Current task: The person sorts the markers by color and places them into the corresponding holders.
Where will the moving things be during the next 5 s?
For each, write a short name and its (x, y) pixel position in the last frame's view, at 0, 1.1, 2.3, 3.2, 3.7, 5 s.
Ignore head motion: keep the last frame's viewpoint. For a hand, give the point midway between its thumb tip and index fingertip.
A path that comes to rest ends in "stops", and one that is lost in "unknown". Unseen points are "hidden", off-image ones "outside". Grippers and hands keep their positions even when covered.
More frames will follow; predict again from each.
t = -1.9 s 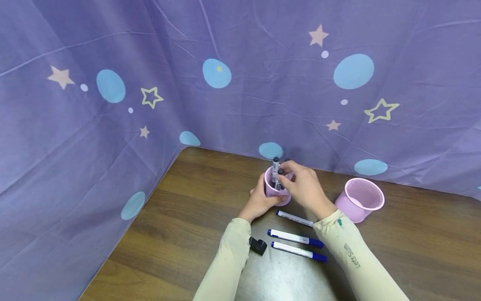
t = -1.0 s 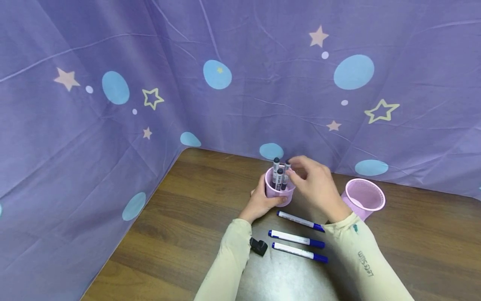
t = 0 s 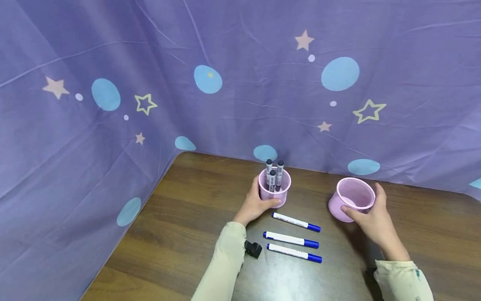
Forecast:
slim white marker with blue cap: (296, 222) (296, 222) (295, 219) (293, 216) (293, 215) (320, 187)
left hand: (267, 187) (267, 223) (271, 217) (269, 215) (273, 212) (316, 177)
right hand: (356, 197) (343, 199) (339, 202) stops

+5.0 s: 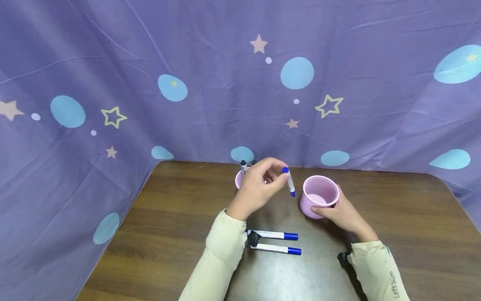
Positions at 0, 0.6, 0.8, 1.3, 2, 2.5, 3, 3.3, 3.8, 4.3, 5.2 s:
slim white marker with blue cap: (290, 182) (314, 173) (314, 177) (316, 184) stops
left hand: (282, 173) (309, 163) (312, 167) (314, 172) (314, 175) (317, 173) (313, 171) (292, 211) (253, 226) (252, 233) (248, 232)

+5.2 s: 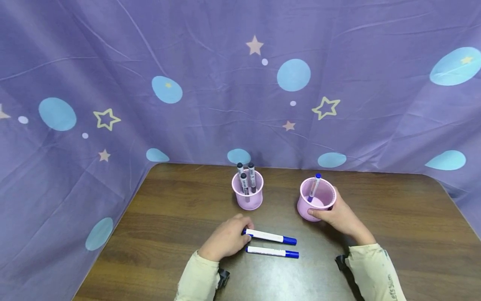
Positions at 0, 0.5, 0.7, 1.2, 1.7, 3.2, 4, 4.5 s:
thick white marker with blue cap: (271, 237) (270, 236) (271, 235) (273, 234) (272, 226) (304, 184) (309, 188) (308, 190)
left hand: (245, 235) (247, 235) (249, 234) (256, 230) (265, 219) (301, 172) (306, 177) (306, 181)

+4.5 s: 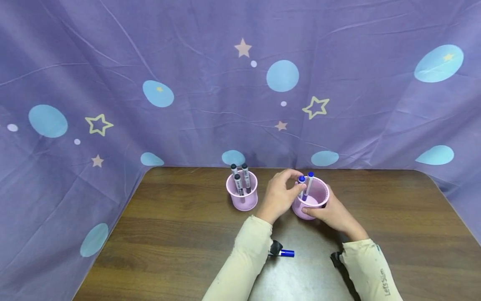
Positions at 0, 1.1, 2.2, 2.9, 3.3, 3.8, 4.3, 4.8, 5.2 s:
white marker with blue cap: (283, 253) (283, 253) (268, 251) (266, 245) (263, 238) (261, 228) (276, 206) (304, 181) (316, 185)
left hand: (299, 180) (297, 176) (246, 248) (240, 244) (241, 236) (251, 222) (270, 200) (297, 173) (314, 173)

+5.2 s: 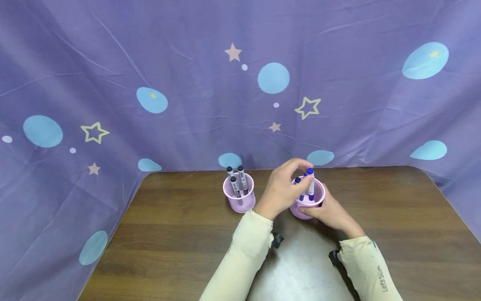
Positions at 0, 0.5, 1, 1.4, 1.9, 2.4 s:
left hand: (307, 173) (312, 181) (311, 184) (311, 182) (312, 182) (297, 206)

